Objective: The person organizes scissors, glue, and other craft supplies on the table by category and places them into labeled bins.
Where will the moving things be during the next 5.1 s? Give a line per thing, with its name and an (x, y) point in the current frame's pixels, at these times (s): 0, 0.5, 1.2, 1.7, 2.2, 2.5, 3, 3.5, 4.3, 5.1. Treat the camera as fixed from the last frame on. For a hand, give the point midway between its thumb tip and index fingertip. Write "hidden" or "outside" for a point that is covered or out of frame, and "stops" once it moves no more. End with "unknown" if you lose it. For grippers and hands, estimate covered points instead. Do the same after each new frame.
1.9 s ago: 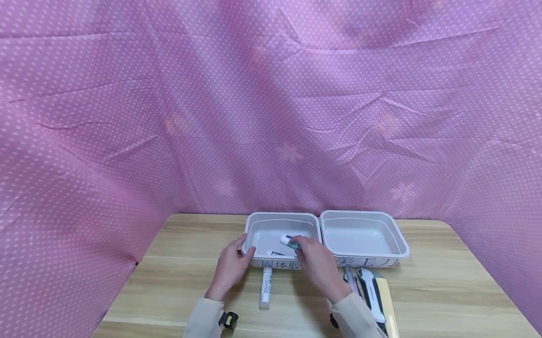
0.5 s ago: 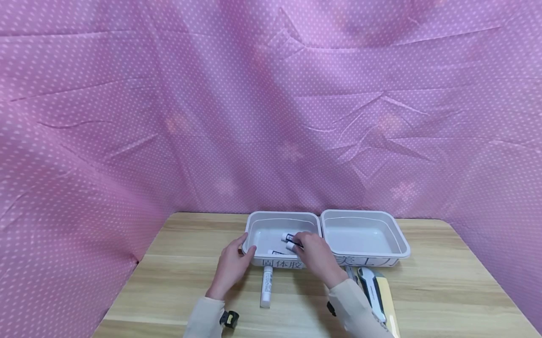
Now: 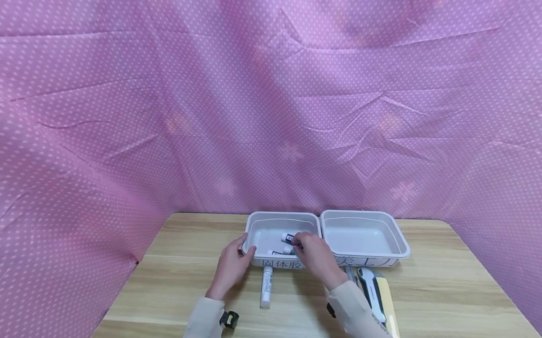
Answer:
right hand: (289, 246) (289, 244) (285, 247) (275, 260) (265, 273) (261, 283) (260, 296) (260, 304) (265, 299) (271, 294)

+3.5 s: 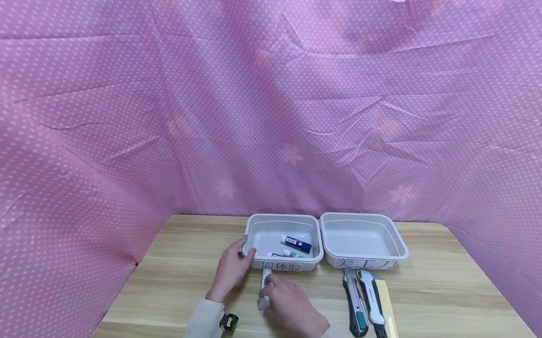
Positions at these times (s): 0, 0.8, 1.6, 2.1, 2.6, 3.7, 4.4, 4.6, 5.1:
white glue stick: (265, 289) (271, 287) (271, 292) (270, 292) (274, 284) (279, 273) (289, 255) (294, 252) (304, 248)
right hand: (260, 306) (265, 300) (271, 295) (271, 295) (272, 285) (279, 273) (289, 259) (293, 256) (304, 252)

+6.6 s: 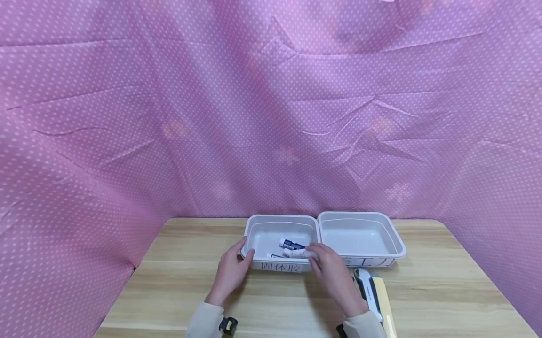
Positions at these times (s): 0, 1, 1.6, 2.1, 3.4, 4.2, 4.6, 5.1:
right hand: (304, 253) (304, 254) (318, 258) (328, 268) (340, 310) (344, 318) stops

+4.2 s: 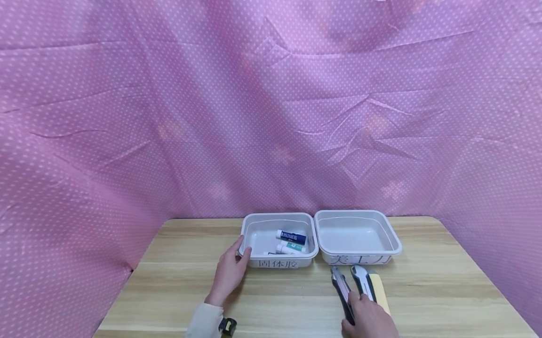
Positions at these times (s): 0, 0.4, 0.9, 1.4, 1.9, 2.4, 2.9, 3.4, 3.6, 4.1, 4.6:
black, silver and teal utility knife: (345, 295) (343, 295) (339, 296) (339, 296) (339, 294) (341, 295) (341, 294) (341, 292) (343, 286) (348, 277) (350, 271)
right hand: (341, 315) (342, 316) (342, 316) (340, 310) (341, 305) (343, 303) (341, 305) (343, 300) (345, 293) (351, 284) (353, 281)

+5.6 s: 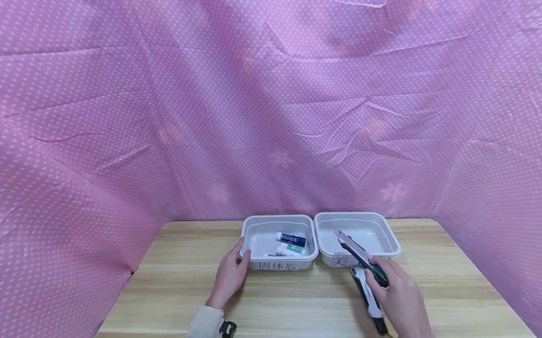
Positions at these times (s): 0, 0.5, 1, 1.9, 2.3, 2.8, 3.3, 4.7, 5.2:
black, silver and teal utility knife: (362, 256) (362, 246) (354, 235) (349, 237) (349, 240) stops
right hand: (365, 265) (364, 254) (358, 241) (349, 238) (347, 239) (352, 243) (356, 246) (350, 231) (353, 231)

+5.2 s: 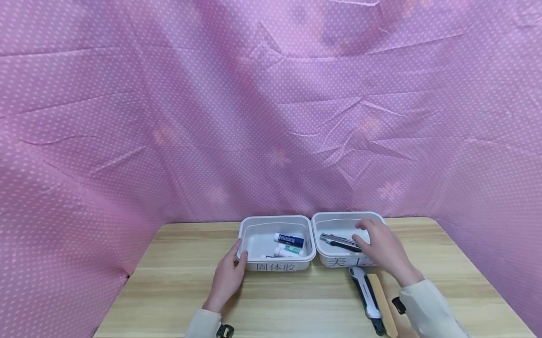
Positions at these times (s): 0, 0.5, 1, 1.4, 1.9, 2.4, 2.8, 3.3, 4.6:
right hand: (350, 231) (362, 245) (368, 266) (361, 279) (357, 292) (357, 304) stops

